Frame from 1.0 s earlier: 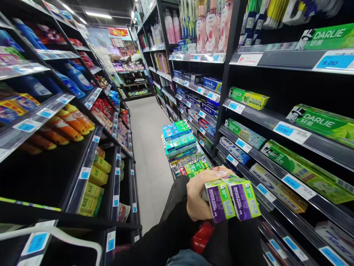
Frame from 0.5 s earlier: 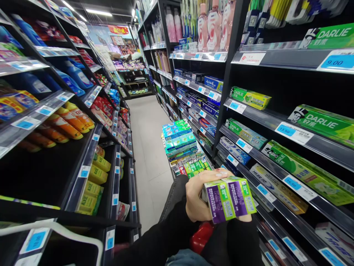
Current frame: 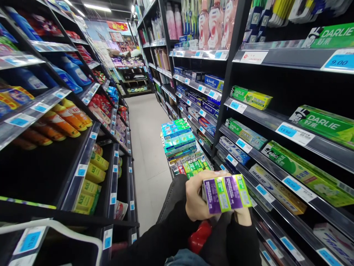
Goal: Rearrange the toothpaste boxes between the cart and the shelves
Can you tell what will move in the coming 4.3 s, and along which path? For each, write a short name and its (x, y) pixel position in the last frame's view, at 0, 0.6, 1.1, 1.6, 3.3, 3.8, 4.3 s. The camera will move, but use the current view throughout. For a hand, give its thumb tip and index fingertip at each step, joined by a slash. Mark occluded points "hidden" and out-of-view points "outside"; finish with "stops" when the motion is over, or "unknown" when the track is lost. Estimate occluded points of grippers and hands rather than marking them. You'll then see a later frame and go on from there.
green Darlie toothpaste box with purple end: (217, 194) (200, 185) (170, 153) (174, 153) (197, 185) (198, 170) (196, 194)
green Darlie toothpaste box with purple end: (237, 191) (211, 184) (234, 215) (236, 212) (239, 215) stops
left hand: (232, 204)/(221, 178) (201, 181)/(204, 180) (175, 157)/(172, 150) (162, 151)/(183, 149) (188, 172)/(212, 175) (201, 188)/(192, 167) (187, 180)/(181, 173)
right hand: (213, 195)/(214, 179) (204, 196)/(209, 187) (230, 219)/(227, 218) (235, 217)/(228, 218) (239, 218)/(231, 215) stops

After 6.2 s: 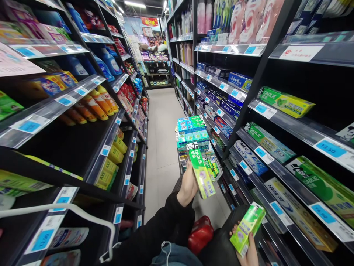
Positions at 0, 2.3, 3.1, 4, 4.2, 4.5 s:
green Darlie toothpaste box with purple end: (201, 171) (194, 134) stops
green Darlie toothpaste box with purple end: hidden (247, 227) (209, 190) (205, 167) (205, 167) (204, 158)
left hand: (193, 159)/(201, 157) (203, 140)/(205, 135) unknown

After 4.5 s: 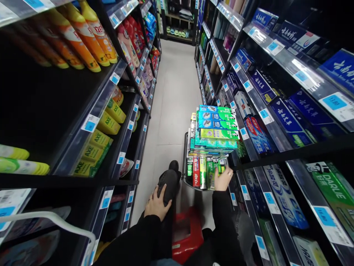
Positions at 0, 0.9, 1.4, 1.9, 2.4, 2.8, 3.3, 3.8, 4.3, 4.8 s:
green Darlie toothpaste box with purple end: (218, 134) (219, 134) (219, 134) (219, 134) (218, 138) (216, 164) (245, 178) (219, 166) (216, 167) (213, 167)
right hand: (218, 167)/(225, 164) (219, 138)/(223, 131) (214, 141)/(216, 130) (211, 141)/(214, 132) (212, 143)/(214, 135) (219, 165)/(218, 152) (246, 173)/(245, 172) (215, 171)/(221, 168) (213, 171)/(222, 167) (203, 176)/(213, 168)

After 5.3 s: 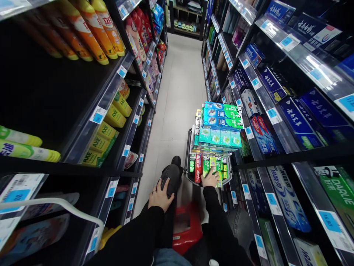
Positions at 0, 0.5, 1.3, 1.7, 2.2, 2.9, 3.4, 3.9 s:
green Darlie toothpaste box with purple end: (213, 166) (214, 167) (214, 167) (214, 167) (193, 176) (191, 166) stops

